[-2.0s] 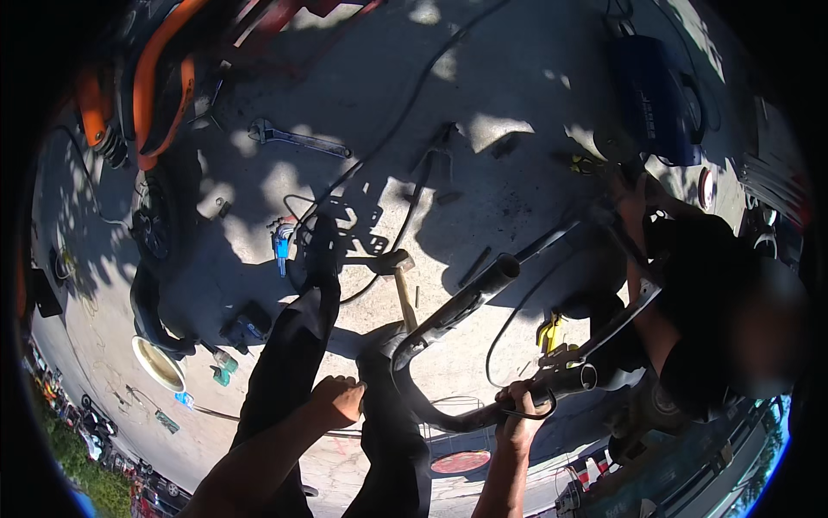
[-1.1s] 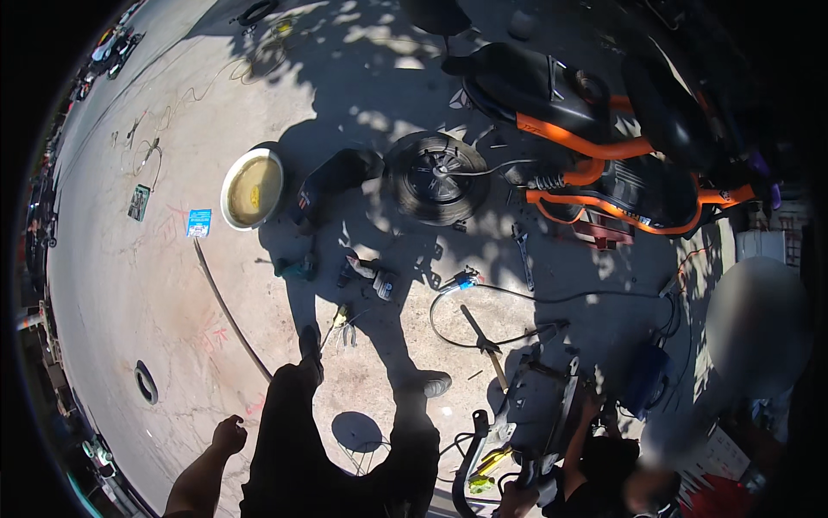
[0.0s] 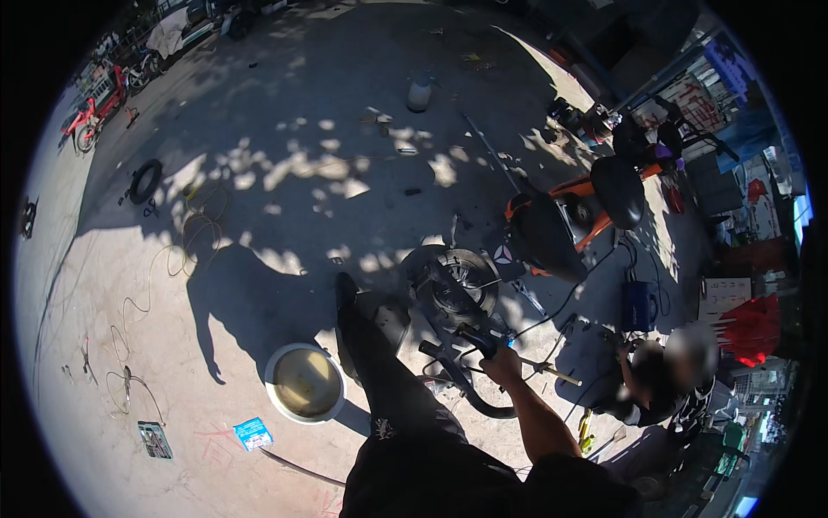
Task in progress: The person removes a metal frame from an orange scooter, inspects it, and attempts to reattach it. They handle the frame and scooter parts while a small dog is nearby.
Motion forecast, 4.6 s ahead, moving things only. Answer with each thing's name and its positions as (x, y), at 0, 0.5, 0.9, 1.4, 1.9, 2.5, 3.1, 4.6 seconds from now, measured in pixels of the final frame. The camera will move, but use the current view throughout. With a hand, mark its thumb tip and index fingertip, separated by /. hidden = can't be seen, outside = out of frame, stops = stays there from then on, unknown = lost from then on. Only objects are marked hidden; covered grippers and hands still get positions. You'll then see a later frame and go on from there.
black U-shaped metal swingarm frame: (463, 347) (420, 245) (418, 233) (414, 221) (461, 192) (474, 177) (467, 188) (458, 185)
left hand: outside (185, 347)/(188, 342) (178, 173)/(183, 172) (328, 72)/(330, 77) (422, 125)/(420, 129) (457, 140)/(457, 143) (452, 169)/(450, 174) (445, 172)/(440, 176)
right hand: (484, 360)/(491, 353) (414, 252)/(429, 260) (405, 233)/(407, 251) (407, 214)/(406, 225) (432, 185)/(446, 198) (453, 170)/(461, 179) (449, 188)/(457, 198) (442, 210)/(441, 215)

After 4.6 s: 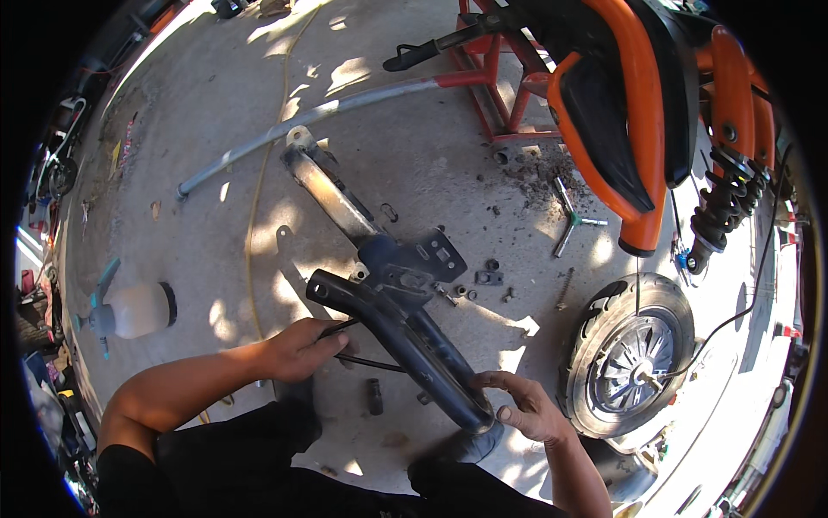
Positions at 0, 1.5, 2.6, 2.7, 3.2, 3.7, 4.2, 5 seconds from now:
black U-shaped metal swingarm frame: (388, 298) (467, 245) (474, 249) (477, 250) (420, 260) (359, 305) (335, 324) (380, 338)
left hand: (344, 341)/(351, 347) (383, 216)/(390, 236) (383, 219)/(392, 240) (382, 221)/(392, 241) (322, 175)/(354, 201) (316, 290)/(308, 293) (273, 323)/(274, 345) (241, 286)/(268, 317)
right hand: (495, 417)/(481, 379) (563, 330)/(568, 315) (564, 322)/(567, 315) (563, 324)/(567, 315) (485, 387)/(512, 348) (444, 434)/(443, 393) (417, 464)/(403, 417) (465, 389)/(468, 371)

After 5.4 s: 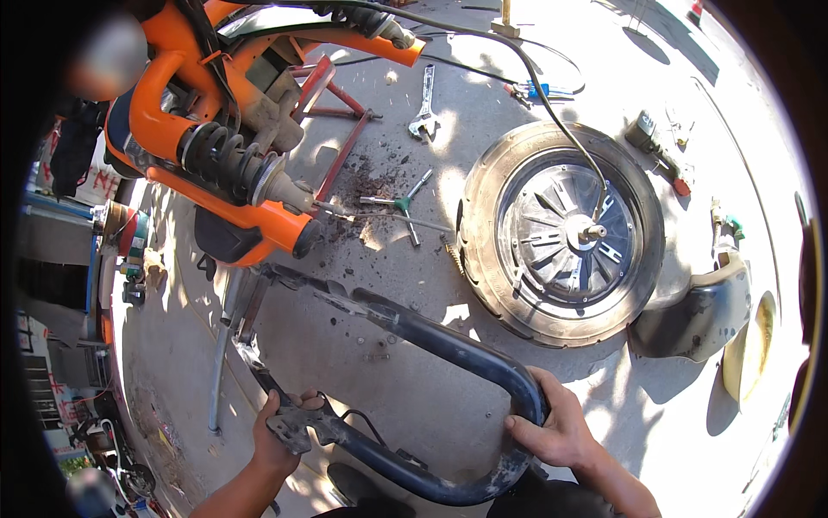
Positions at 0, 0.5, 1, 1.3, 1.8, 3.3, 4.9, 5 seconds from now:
black U-shaped metal swingarm frame: (382, 382) (426, 341) (451, 303) (458, 269) (467, 243) (479, 219) (475, 193) (474, 193)
left hand: (269, 391)/(296, 401) (333, 357)/(360, 362) (376, 338)/(397, 337) (370, 298)/(399, 304) (358, 262)/(388, 264) (350, 256)/(369, 234) (379, 215)/(411, 212) (374, 212)/(411, 212)
right hand: (510, 422)/(516, 379) (590, 396)/(597, 345) (631, 374)/(633, 329) (643, 334)/(641, 292) (658, 312)/(652, 272) (671, 239)/(666, 201) (711, 258)/(705, 260) (710, 258)/(705, 261)

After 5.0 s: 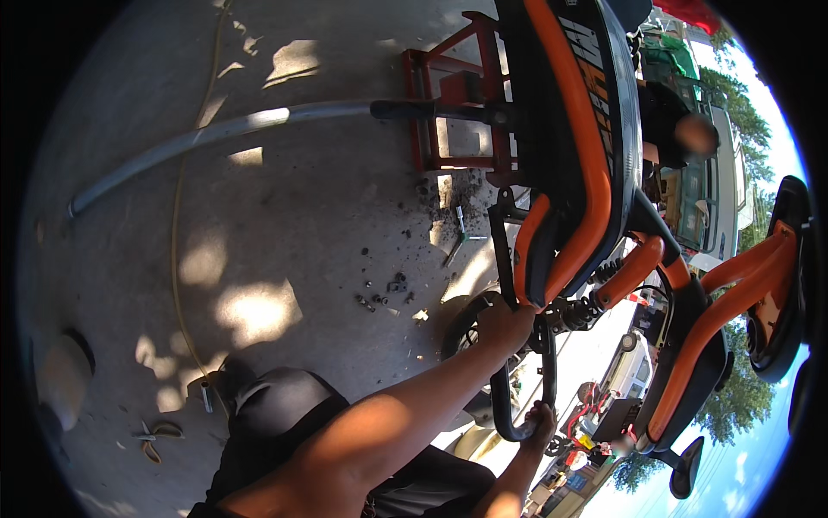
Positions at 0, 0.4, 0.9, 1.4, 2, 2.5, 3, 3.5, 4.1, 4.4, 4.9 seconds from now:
black U-shaped metal swingarm frame: (521, 317) (523, 322) (521, 319) (522, 317) (522, 314) (522, 315) (515, 314) (462, 320) (418, 313) stops
left hand: (525, 310)/(515, 307) (524, 311)/(516, 306) (530, 307)/(517, 308) (531, 308)/(515, 308) (536, 305)/(511, 314) (534, 306)/(513, 307) (524, 307)/(504, 311) (456, 328)/(449, 334) (407, 339)/(402, 341) (399, 344)/(397, 344) (398, 350)/(397, 345)
right hand: (547, 405)/(542, 402) (546, 407)/(540, 404) (547, 407)/(543, 404) (546, 406)/(542, 404) (548, 403)/(545, 401) (549, 403)/(543, 401) (542, 399)/(539, 396) (519, 392)/(518, 383) (495, 382)/(496, 369) (489, 383)/(493, 367) (503, 387)/(508, 368)

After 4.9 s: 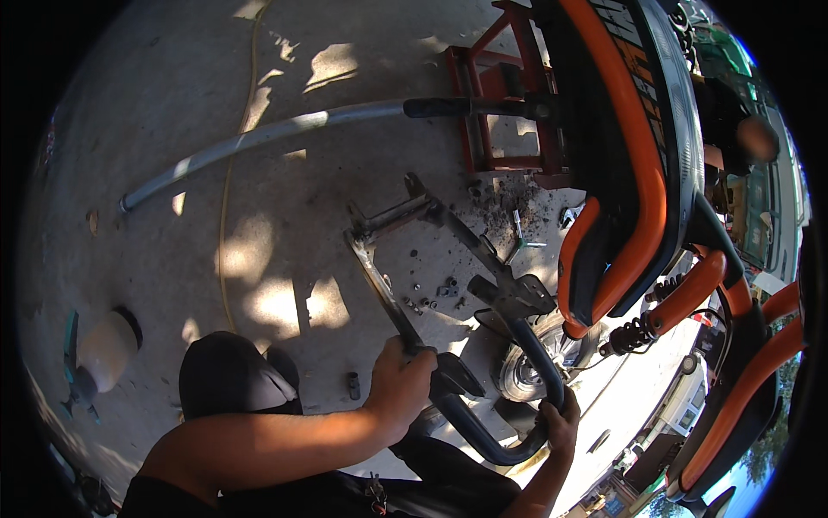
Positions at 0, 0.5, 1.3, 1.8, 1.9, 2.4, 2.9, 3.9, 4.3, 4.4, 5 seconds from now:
black U-shaped metal swingarm frame: (459, 321) (458, 323) (454, 325) (462, 322) (459, 321) (454, 325) (435, 300) (437, 296) (441, 296) stops
left hand: (429, 357)/(430, 352) (426, 363)/(427, 354) (429, 406)/(425, 382) (431, 429)/(435, 397) (431, 426)/(435, 396) (427, 389)/(427, 375) (369, 297)/(388, 303) (397, 253)/(399, 260) (405, 237)/(406, 250) stops
right hand: (545, 405)/(553, 385) (545, 409)/(555, 389) (547, 412)/(556, 392) (550, 412)/(559, 392) (551, 415)/(558, 395) (547, 423)/(552, 404) (507, 396)/(511, 381) (524, 384)/(511, 372) stops

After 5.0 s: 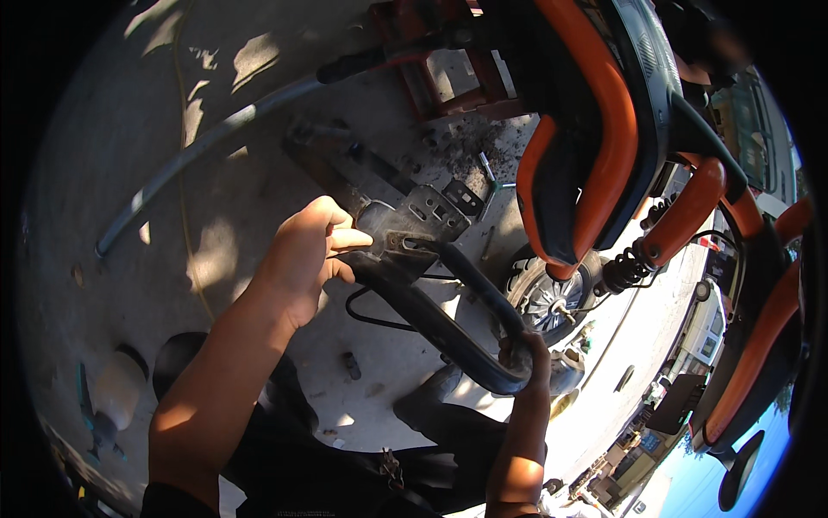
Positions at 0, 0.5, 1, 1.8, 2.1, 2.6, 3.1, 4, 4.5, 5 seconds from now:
black U-shaped metal swingarm frame: (404, 253) (406, 259) (407, 266) (393, 307) (384, 316) (365, 304) (385, 285) (387, 306) (391, 293) (397, 289)
left hand: (340, 211)/(338, 224) (327, 211)/(321, 226) (318, 213)/(322, 223) (307, 309)/(325, 278) (297, 342)/(328, 296) (328, 335)/(352, 299) (375, 315)/(398, 294) (221, 280)/(220, 257) (276, 288)/(325, 302) (295, 317)/(343, 328)
right hand: (526, 332)/(513, 327) (522, 337)/(510, 323) (510, 337)/(508, 318) (522, 348)/(508, 334) (507, 346)/(494, 324) (444, 375)/(450, 333) (393, 365)/(406, 334) (448, 315)/(423, 337) (486, 321)/(444, 336) (498, 304)/(458, 321)

